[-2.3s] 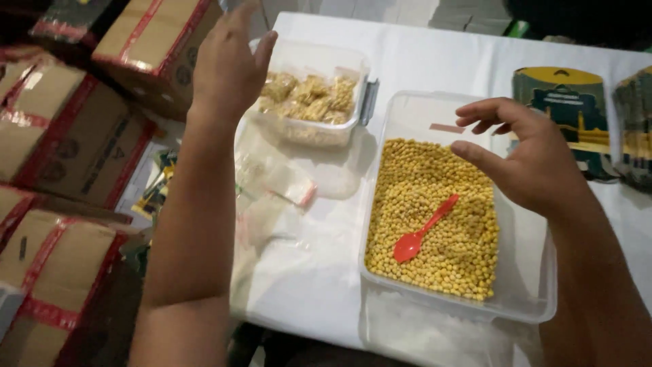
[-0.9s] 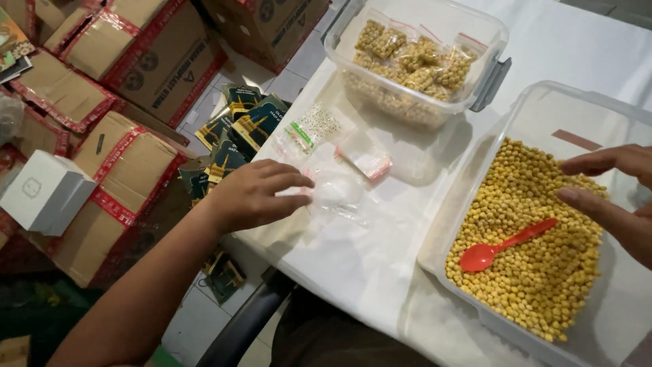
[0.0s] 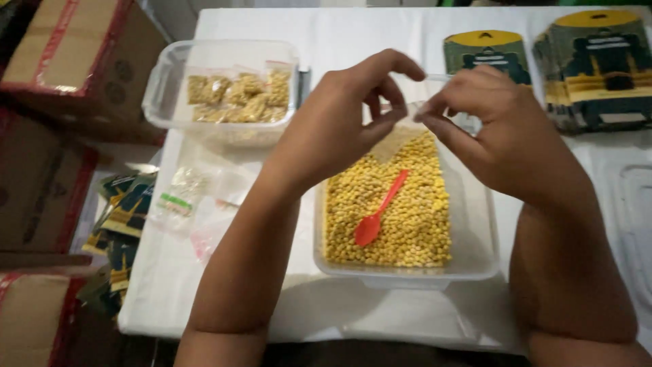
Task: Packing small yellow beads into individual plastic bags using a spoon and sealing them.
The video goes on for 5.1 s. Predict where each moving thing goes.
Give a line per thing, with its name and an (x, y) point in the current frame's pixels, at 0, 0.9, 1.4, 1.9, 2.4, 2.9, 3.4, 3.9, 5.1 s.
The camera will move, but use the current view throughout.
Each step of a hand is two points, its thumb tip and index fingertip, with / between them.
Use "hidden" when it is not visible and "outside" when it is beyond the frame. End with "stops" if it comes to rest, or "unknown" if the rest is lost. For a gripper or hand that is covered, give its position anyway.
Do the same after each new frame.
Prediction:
red plastic spoon: (380, 210) (380, 210) (380, 210) (380, 210) (380, 210) (380, 210) (380, 210) (379, 212) (407, 194)
small clear zip bag: (411, 117) (414, 109) (413, 105) (412, 112) (414, 106) (425, 109) (412, 110) (395, 95) (388, 114)
left hand: (402, 115)/(418, 85) (422, 109)/(418, 101) (421, 107)/(398, 121) (414, 117)/(396, 119) (417, 121)/(416, 93) (425, 124)/(434, 85) (417, 121)/(419, 94) (404, 116)/(396, 82) (405, 128)/(398, 102)
right hand: (422, 123)/(424, 119) (402, 119)/(414, 120) (409, 111)/(414, 120) (413, 115)/(422, 121) (420, 107)/(427, 112) (406, 105)/(430, 121) (413, 111)/(419, 103) (412, 200)/(395, 203) (418, 192)/(430, 202)

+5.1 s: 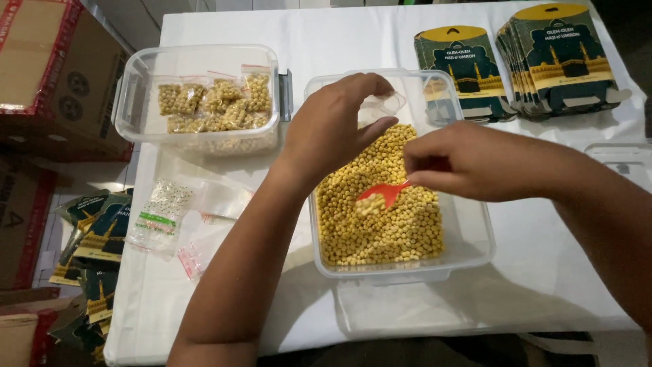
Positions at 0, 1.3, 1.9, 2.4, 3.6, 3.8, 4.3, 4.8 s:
red plastic spoon: (401, 187) (480, 93) (397, 226) (466, 136) (470, 112) (402, 166) (392, 198) (464, 134)
small clear zip bag: (380, 108) (385, 126) (389, 96) (386, 106) (390, 89) (388, 82) (383, 78) (386, 107)
left hand: (396, 122)/(386, 97) (408, 139)/(398, 107) (401, 107)/(391, 77) (408, 121)/(397, 90) (404, 100)/(389, 78) (401, 97)/(390, 74) (396, 92)/(385, 66) (412, 122)/(400, 92)
right hand: (413, 184)/(425, 193) (491, 84)/(523, 103) (398, 215)/(396, 225) (475, 134)/(469, 135) (497, 106)/(491, 116) (419, 164)/(399, 157) (398, 193)/(402, 203) (471, 133)/(467, 132)

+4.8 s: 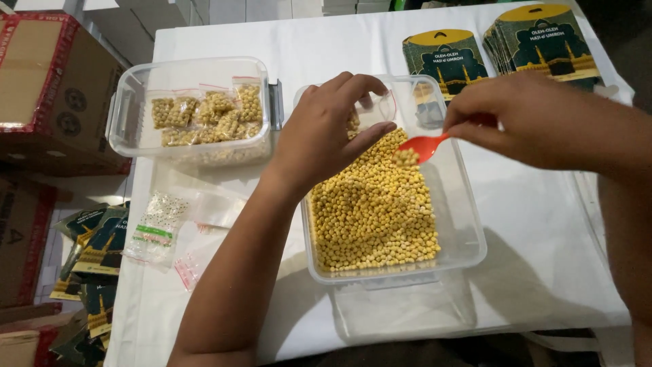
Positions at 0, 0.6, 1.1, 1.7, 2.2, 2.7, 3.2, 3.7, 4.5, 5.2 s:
red plastic spoon: (445, 137) (454, 94) (415, 160) (406, 183) (451, 137) (459, 97) (447, 124) (372, 235) (468, 92) (461, 71)
small clear zip bag: (369, 113) (376, 125) (377, 111) (368, 84) (374, 112) (378, 125) (376, 112) (376, 103) (373, 117) (376, 116)
left hand: (395, 127)/(382, 98) (401, 136)/(382, 106) (393, 125)/(381, 98) (380, 98)/(366, 70) (397, 127)/(382, 95) (402, 140)/(381, 108) (392, 124)/(378, 95) (390, 117)/(371, 88) (399, 128)/(380, 97) (398, 129)/(382, 99)
right hand: (454, 135)/(451, 134) (474, 82)/(484, 89) (428, 161)/(422, 159) (416, 178)/(418, 187) (463, 136)/(457, 132) (474, 91)/(485, 92) (461, 119)/(465, 128) (378, 231)/(385, 233) (484, 87)/(488, 78) (471, 57)/(479, 62)

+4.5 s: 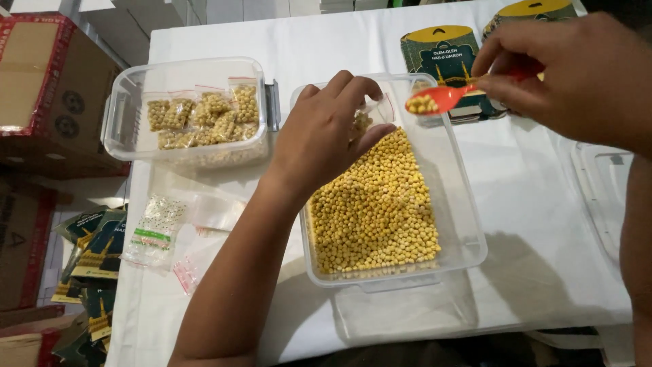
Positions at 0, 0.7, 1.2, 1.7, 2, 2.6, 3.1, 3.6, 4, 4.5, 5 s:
red plastic spoon: (466, 90) (458, 69) (392, 204) (400, 189) (445, 144) (459, 69) (414, 159) (380, 201) (375, 192) (401, 174) (453, 85)
small clear zip bag: (370, 117) (373, 116) (374, 114) (366, 106) (375, 104) (373, 114) (373, 105) (374, 108) (372, 109) (368, 109) (370, 120)
left hand: (396, 128)/(377, 97) (395, 128)/(379, 99) (392, 126)/(376, 97) (376, 100)/(370, 87) (391, 118)/(376, 89) (397, 127)/(376, 97) (389, 117)/(373, 93) (388, 120)/(369, 94) (388, 120)/(369, 92) (387, 120)/(370, 94) (395, 130)/(377, 99)
right hand: (481, 85)/(486, 75) (468, 55)/(476, 60) (405, 193)/(392, 197) (413, 186)/(412, 193) (464, 140)/(457, 139) (476, 47)/(504, 70) (425, 154)/(425, 162) (393, 192)/(399, 202) (393, 186)/(393, 192) (415, 169)/(416, 176) (462, 79)/(474, 78)

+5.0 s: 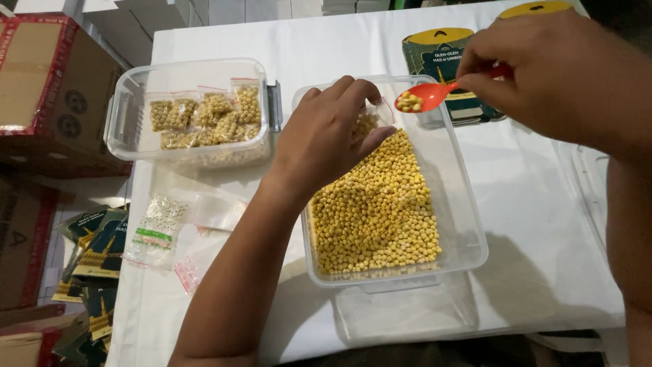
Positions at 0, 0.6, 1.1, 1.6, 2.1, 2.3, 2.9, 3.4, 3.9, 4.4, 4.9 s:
red plastic spoon: (453, 87) (458, 85) (455, 80) (372, 195) stops
small clear zip bag: (371, 120) (371, 119) (371, 119) (370, 110) (380, 102) (374, 102) (375, 105) (373, 107) (371, 122) (368, 119) (376, 105)
left hand: (395, 131)/(377, 100) (391, 127)/(375, 106) (389, 126)/(373, 104) (387, 121)/(365, 102) (366, 91)/(359, 92) (369, 94)/(365, 94) (366, 92)/(361, 92) (377, 106)/(370, 104) (373, 104)/(366, 117) (370, 99)/(366, 108) (366, 93)/(360, 100)
right hand: (462, 81)/(474, 79) (469, 80)/(482, 79) (466, 69)/(477, 76) (402, 146)/(392, 134) (405, 82)/(407, 85) (389, 93)/(397, 96) (392, 89)/(395, 94) (381, 105)/(385, 98) (379, 109)/(383, 115) (377, 118)/(380, 114) (393, 92)/(395, 96)

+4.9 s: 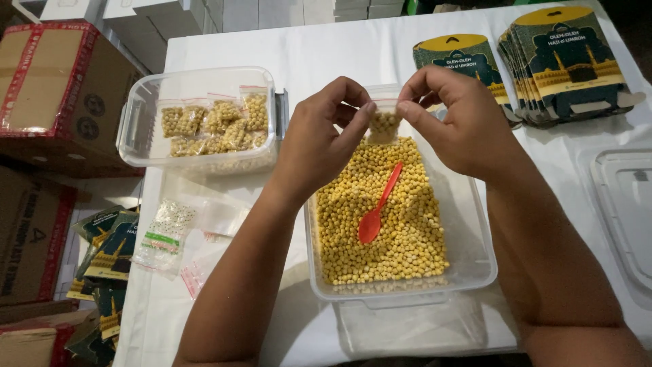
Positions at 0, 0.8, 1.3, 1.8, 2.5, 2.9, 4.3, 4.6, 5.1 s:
small clear zip bag: (383, 119) (383, 126) (369, 97) (165, 120) (169, 130) stops
small clear zip bag: hidden hidden hidden hidden (204, 277) (204, 277) (366, 119) (368, 114) (364, 113)
left hand: (373, 106)/(367, 113) (375, 109)/(370, 110) (376, 120)/(349, 61) (145, 94)/(102, 70) (206, 144)/(189, 116) (225, 300)/(213, 274) (358, 112)/(368, 59) (359, 106)/(367, 76) (356, 97)/(367, 81)
right hand: (402, 104)/(404, 108) (400, 111)/(405, 111) (395, 99)/(398, 98) (383, 103)/(378, 116) (381, 99)/(378, 119) (391, 99)/(389, 108) (374, 115)/(379, 117) (375, 115)/(375, 120) (375, 116)/(369, 112)

